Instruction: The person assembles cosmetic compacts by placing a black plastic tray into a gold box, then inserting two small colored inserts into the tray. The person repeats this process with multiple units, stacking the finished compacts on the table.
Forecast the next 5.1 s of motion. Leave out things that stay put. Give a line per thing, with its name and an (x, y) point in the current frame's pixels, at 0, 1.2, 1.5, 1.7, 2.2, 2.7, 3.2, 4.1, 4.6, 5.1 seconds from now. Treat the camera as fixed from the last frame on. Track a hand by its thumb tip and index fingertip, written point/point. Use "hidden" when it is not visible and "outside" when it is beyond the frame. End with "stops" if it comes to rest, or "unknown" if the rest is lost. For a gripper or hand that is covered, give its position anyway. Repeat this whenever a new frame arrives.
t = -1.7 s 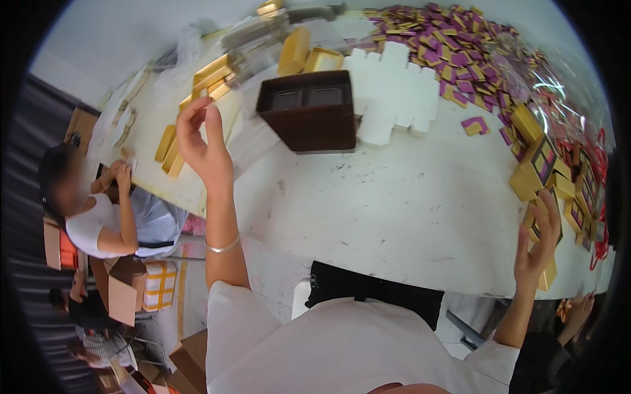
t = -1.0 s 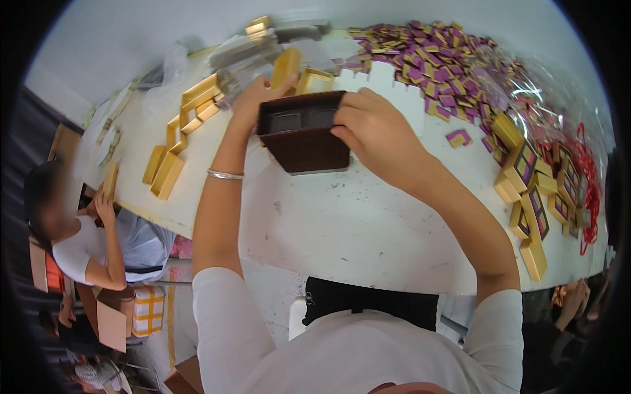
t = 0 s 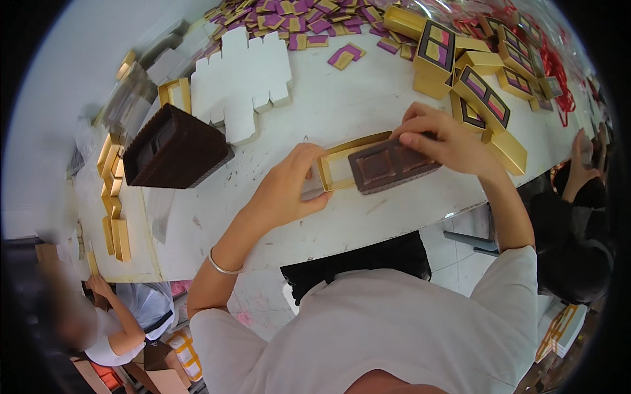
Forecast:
gold box: (350, 164) (367, 167) (371, 162) (374, 163) (368, 163) stops
dark plastic tray: (394, 163) (367, 158) (370, 155) (373, 155) (364, 156) (363, 157) (372, 151) (372, 146) (370, 152) (370, 153)
purple and gold insert: (341, 59) (341, 59) (341, 59) (335, 61) (366, 146) (350, 157) (349, 157) (351, 151) stops
pink and gold insert: hidden hidden hidden hidden hidden hidden hidden (466, 63) (386, 152) (384, 148)
left hand: (325, 198)/(326, 158) (344, 187)/(348, 143) (350, 187)/(344, 140) (354, 189)/(348, 139) (352, 187)/(341, 120) (351, 187)/(342, 119) (343, 183)/(339, 139) (345, 186)/(337, 139) (351, 183)/(348, 133) (349, 184)/(347, 134)
right hand: (403, 137)/(395, 136) (399, 198)/(387, 151) (365, 98)/(366, 73) (332, 68)/(332, 53) (380, 174)/(365, 156) (362, 172)/(358, 165) (479, 43)/(477, 37) (475, 68)/(461, 54) (393, 151)/(382, 139) (386, 163)/(388, 157)

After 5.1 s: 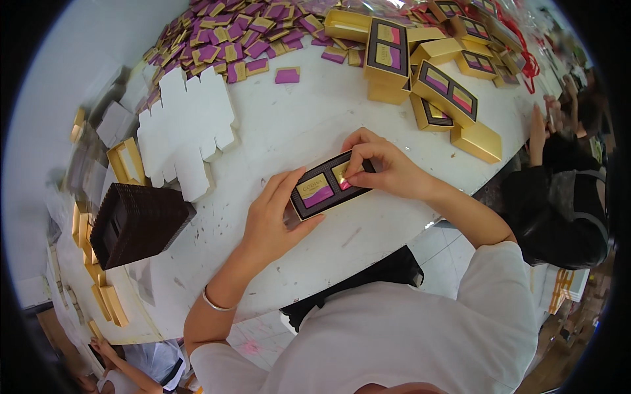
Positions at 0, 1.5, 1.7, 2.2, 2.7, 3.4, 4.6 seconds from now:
gold box: (332, 186) (449, 79) stops
dark plastic tray: (332, 184) (456, 73) stops
purple and gold insert: (314, 190) hidden hidden hidden (447, 60) stops
pink and gold insert: (346, 175) hidden hidden hidden (466, 87) stops
gold box: (126, 163) (126, 163) (126, 163) (73, 251) hidden (300, 232) (328, 205)
dark plastic tray: hidden (126, 206) (126, 206) (105, 211) (348, 183) (367, 198) (331, 200)
left hand: (318, 217)/(304, 167) (102, 269)/(95, 266) (119, 217)/(111, 208) (102, 171)/(119, 163) (43, 312)/(35, 298) (296, 262)/(272, 207) (319, 232)/(299, 173)
right hand: (351, 189)/(352, 182) (329, 158)/(309, 120) (179, 211)/(144, 196) (126, 218)/(125, 215) (367, 147)/(371, 160) (389, 215)/(365, 176) (366, 218)/(354, 196)

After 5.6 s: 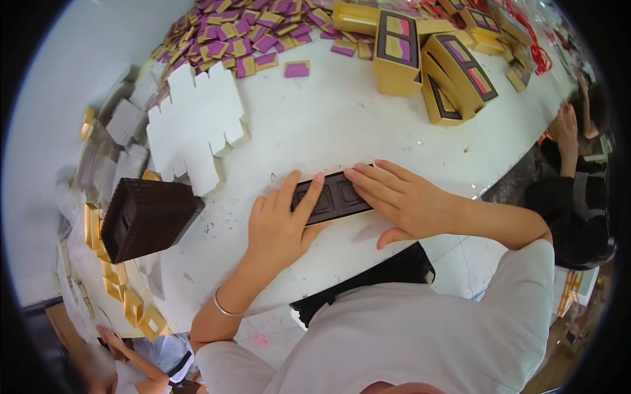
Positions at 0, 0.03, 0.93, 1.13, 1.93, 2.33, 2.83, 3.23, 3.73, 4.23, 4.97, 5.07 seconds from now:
gold box: (335, 198) (336, 198) (337, 187) (335, 187) (334, 190) (323, 193) (327, 186) (323, 206) (331, 193) (338, 184) (321, 187) (327, 197)
dark plastic tray: (335, 195) (336, 195) (332, 187) (329, 188) (322, 193) (317, 197) (330, 182) (326, 200) (333, 187) (333, 189) (335, 189) (346, 200)
purple and gold insert: (297, 69) (297, 69) (342, 131) (343, 151) (310, 196) (310, 205) (314, 195) (308, 208) (315, 197) (320, 194) (316, 198) (326, 208)
pink and gold insert: hidden hidden hidden hidden hidden hidden hidden hidden (466, 28) (344, 188) (354, 183) (366, 194)
left hand: (320, 222)/(316, 176) (321, 222)/(316, 176) (323, 215)/(304, 178) (324, 213)/(303, 176) (329, 216)/(302, 175) (325, 215)/(305, 199) (322, 218)/(308, 210) (320, 233)/(295, 217) (324, 222)/(299, 209) (327, 218)/(306, 201) (318, 222)/(307, 192) (323, 233)/(310, 198)
right hand: (379, 241)/(362, 186) (379, 238)/(362, 185) (370, 114)/(328, 108) (370, 160)/(331, 129) (328, 202)/(330, 195) (324, 211)/(321, 204) (457, 12)/(458, 11) (420, 13)/(422, 10) (471, 54)/(455, 45) (359, 178)/(344, 173) (364, 206)/(352, 176) (375, 213)/(365, 183)

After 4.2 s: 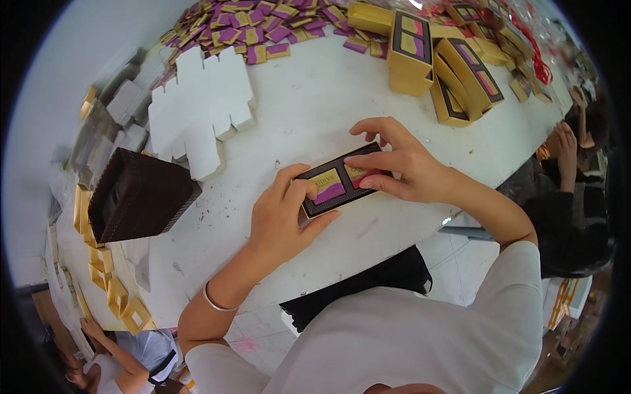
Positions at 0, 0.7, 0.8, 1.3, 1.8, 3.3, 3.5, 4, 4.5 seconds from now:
gold box: (342, 181) (319, 183) (323, 193) (470, 93) hidden (499, 105) stops
dark plastic tray: (342, 179) (321, 181) (326, 191) (471, 88) hidden (504, 97) stops
purple and gold insert: (326, 186) (318, 190) (327, 199) hidden hidden hidden hidden hidden hidden
pink and gold insert: (359, 172) (337, 176) (342, 185) (479, 97) hidden (508, 101) stops
gold box: hidden hidden hidden hidden hidden (274, 188) (285, 182) (293, 174) (323, 171)
dark plastic tray: hidden hidden hidden hidden (118, 196) (241, 170) (297, 153) (304, 164) (326, 166)
left hand: (331, 213)/(311, 193) (321, 217)/(312, 184) (326, 229)/(316, 189) (290, 285)/(259, 258) (65, 305)/(52, 279) (249, 224)/(248, 216) (272, 213)/(259, 181) (283, 200)/(265, 150) (296, 203)/(279, 150)
right hand: (367, 172)/(353, 166) (369, 203)/(360, 170) (381, 211)/(373, 177) (493, 113)/(495, 97) unknown

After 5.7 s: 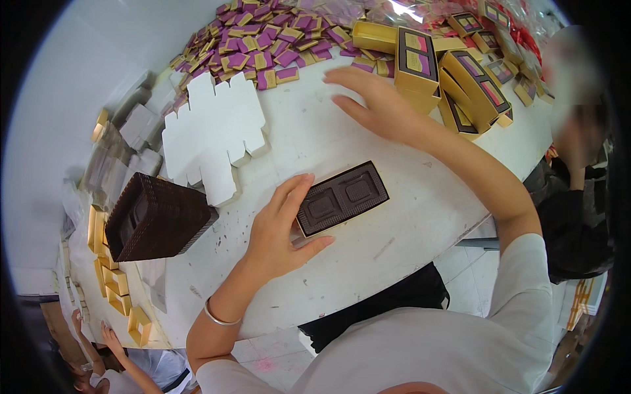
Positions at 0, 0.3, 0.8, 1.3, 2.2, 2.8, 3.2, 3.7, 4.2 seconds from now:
gold box: (341, 201) (343, 200) (343, 198) (341, 203) (342, 209) (336, 215) (335, 203) (343, 199) (343, 200)
dark plastic tray: (342, 198) (343, 197) (344, 194) (341, 199) (342, 207) (336, 213) (336, 201) (343, 196) (343, 197)
purple and gold insert: (287, 74) (291, 76) (334, 111) (324, 208) (323, 214) (316, 220) (317, 211) (325, 206) (326, 206)
pink and gold insert: hidden hidden hidden hidden hidden hidden (444, 12) (363, 200) (360, 204)
left hand: (330, 235)/(312, 175) (326, 235)/(310, 174) (327, 233)/(311, 172) (330, 233)/(311, 170) (323, 244)/(309, 189) (321, 247)/(307, 193) (322, 237)/(306, 188) (326, 233)/(319, 180) (328, 234)/(321, 180)
right hand: (336, 107)/(325, 84) (300, 86)/(292, 77) (346, 108)/(334, 89) (333, 208)/(328, 202) (447, 43)/(452, 43) (421, 28)/(427, 31) (448, 21)/(436, 16) (383, 215)/(378, 201) (384, 217)/(376, 202)

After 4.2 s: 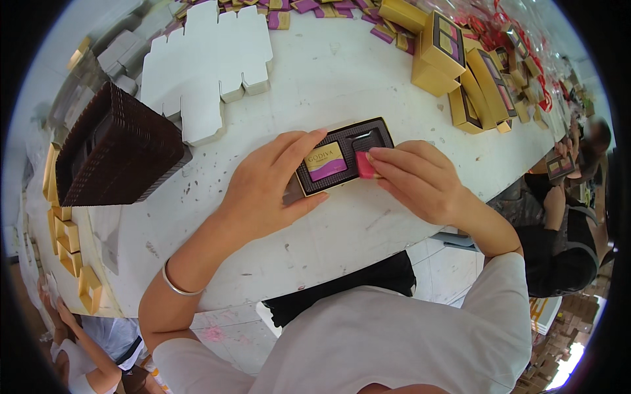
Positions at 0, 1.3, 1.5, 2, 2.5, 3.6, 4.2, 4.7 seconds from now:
gold box: (344, 159) (411, 174) (478, 168) (490, 136) stops
dark plastic tray: (344, 156) (413, 174) (483, 168) (494, 134) stops
purple and gold insert: (324, 162) (394, 170) (477, 159) (488, 135) stops
pink and gold insert: (369, 164) (429, 177) (490, 179) (501, 135) stops
gold box: (89, 289) (89, 289) (89, 289) (89, 289) (95, 281) (303, 182) (355, 173) (355, 171)
dark plastic tray: hidden hidden hidden (81, 151) (81, 151) (364, 176) (364, 170) (360, 167)
left hand: (315, 196)/(322, 132) (322, 218)/(335, 153) (323, 212)/(333, 160) (64, 262)/(41, 243) (112, 285)/(84, 272) (298, 219)/(291, 143) (336, 199)/(348, 136) (336, 202)/(344, 137)
right hand: (382, 186)/(381, 167) (427, 201)/(440, 170) (481, 190)/(496, 173) (504, 148)/(511, 128) (209, 109)/(153, 89) (402, 125)/(396, 140) (415, 196)/(398, 174) (410, 195)/(394, 157)

